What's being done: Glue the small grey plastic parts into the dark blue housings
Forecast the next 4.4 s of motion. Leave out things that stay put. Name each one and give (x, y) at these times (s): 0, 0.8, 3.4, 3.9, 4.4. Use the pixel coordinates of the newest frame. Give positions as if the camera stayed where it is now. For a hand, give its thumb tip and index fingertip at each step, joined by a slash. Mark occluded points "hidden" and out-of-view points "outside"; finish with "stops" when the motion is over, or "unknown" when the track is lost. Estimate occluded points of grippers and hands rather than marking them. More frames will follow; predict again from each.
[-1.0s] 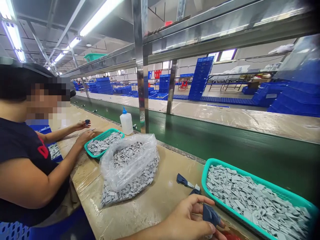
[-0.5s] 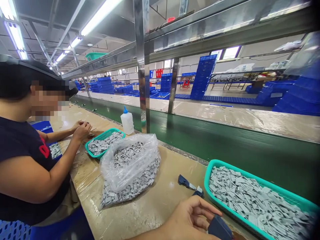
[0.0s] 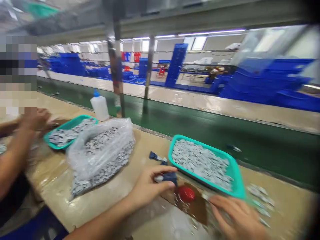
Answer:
dark blue housing: (170, 179) (204, 197) (137, 112) stops
dark blue housing: hidden hidden (150, 158) (101, 114) (128, 145)
small grey plastic part: (206, 197) (187, 201) hidden hidden hidden
left hand: (178, 189)/(178, 173) (185, 209)/(187, 198) (155, 161)/(155, 157) (102, 115)/(83, 111) (131, 142)/(132, 136)
right hand: (213, 206)/(209, 203) (196, 208)/(188, 203) unknown

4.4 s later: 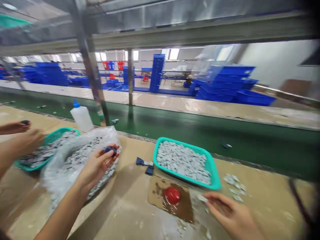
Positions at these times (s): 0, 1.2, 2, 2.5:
dark blue housing: (110, 151) (155, 178) (152, 184) (161, 193)
small grey plastic part: (202, 198) (191, 198) (191, 195) (182, 200)
left hand: (113, 147)/(114, 141) (160, 182)/(160, 175) (157, 184)/(154, 180) (165, 201)/(164, 190)
right hand: (206, 198)/(205, 197) (196, 200)/(192, 200) (198, 200)/(193, 199) (187, 200)/(184, 198)

